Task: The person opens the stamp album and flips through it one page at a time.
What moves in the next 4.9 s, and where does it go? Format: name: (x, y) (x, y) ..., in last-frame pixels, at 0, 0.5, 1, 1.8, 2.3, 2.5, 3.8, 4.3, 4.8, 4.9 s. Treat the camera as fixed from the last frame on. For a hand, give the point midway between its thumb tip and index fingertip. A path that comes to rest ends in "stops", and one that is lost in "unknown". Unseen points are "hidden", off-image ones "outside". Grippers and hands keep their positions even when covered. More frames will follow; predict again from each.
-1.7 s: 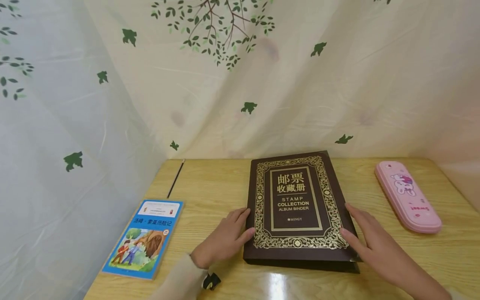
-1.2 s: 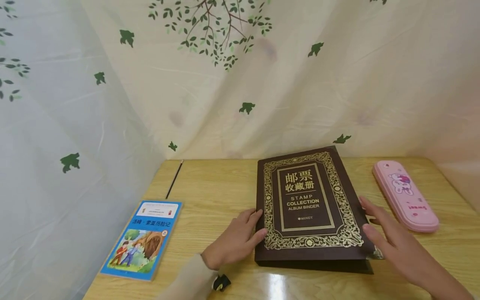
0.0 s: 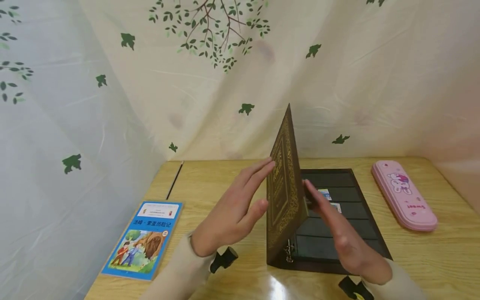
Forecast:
dark brown stamp album binder: (309, 212) (302, 214) (284, 213) stops
left hand: (272, 182) (256, 193) (210, 195) (194, 217) (208, 231) (210, 235) stops
right hand: (325, 206) (283, 222) (320, 219) (358, 245) (364, 241) (367, 240) (369, 235) (369, 234) (365, 231) (363, 229)

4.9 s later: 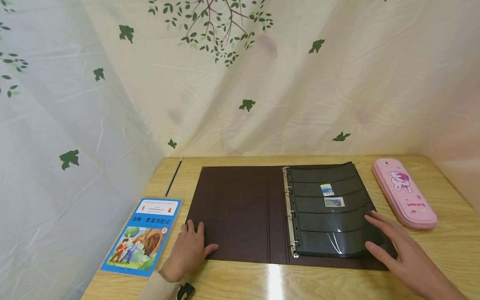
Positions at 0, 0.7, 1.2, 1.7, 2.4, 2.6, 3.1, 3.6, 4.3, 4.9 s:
left hand: (210, 235) (210, 235) (210, 235) (210, 235) (208, 223) (211, 209) (234, 205) (250, 223) (251, 227) (246, 227)
right hand: (364, 227) (349, 226) (343, 217) (330, 210) (301, 232) (294, 240) (285, 246) (285, 247) (296, 224) (293, 221)

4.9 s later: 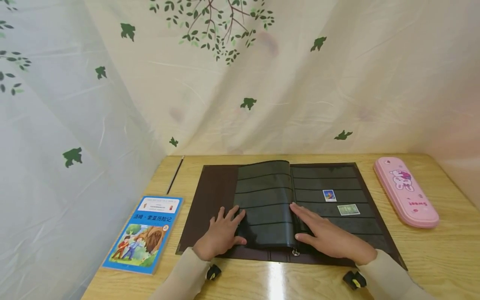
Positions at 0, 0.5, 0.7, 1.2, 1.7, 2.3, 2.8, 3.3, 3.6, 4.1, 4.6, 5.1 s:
left hand: (247, 225) (238, 229) (236, 231) stops
right hand: (293, 220) (290, 217) (301, 214) (355, 221) (364, 219) (365, 217) (348, 215) (343, 202) (342, 195) (308, 209) (291, 232) (283, 242)

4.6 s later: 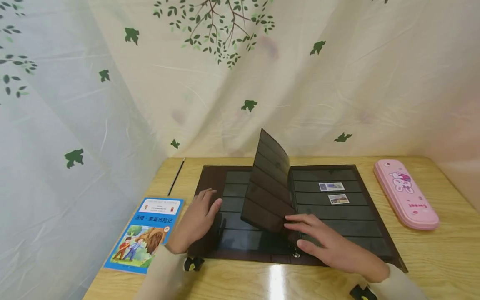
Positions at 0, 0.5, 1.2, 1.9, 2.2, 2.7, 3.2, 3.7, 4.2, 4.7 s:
left hand: (220, 196) (241, 209) (247, 226) (239, 226) (232, 231) stops
right hand: (292, 233) (284, 243) (295, 224) (288, 222) (288, 219) (350, 219) (362, 221) (360, 215) (346, 207) (329, 195)

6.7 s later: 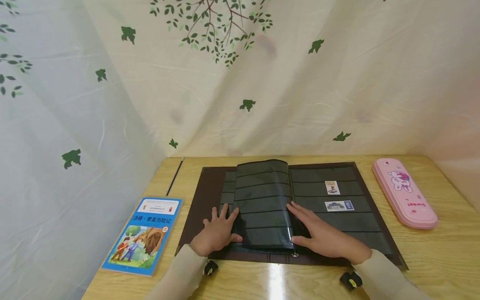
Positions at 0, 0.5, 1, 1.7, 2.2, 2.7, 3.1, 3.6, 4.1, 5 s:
left hand: (241, 223) (230, 227) stops
right hand: (289, 221) (284, 220) (328, 216) (363, 227) (364, 224) (349, 219) (337, 210) (341, 189) (325, 193) (286, 234)

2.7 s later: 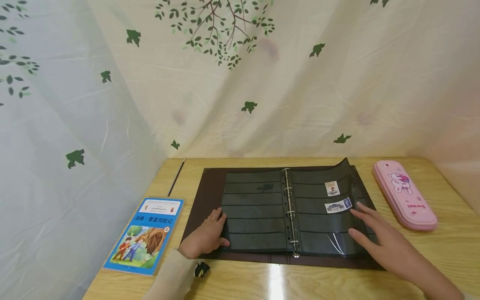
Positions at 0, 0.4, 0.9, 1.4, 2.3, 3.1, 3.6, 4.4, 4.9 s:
right hand: (349, 219) (338, 210) (342, 189) (326, 193) (287, 234) (294, 223) (286, 221) (342, 223) (359, 221)

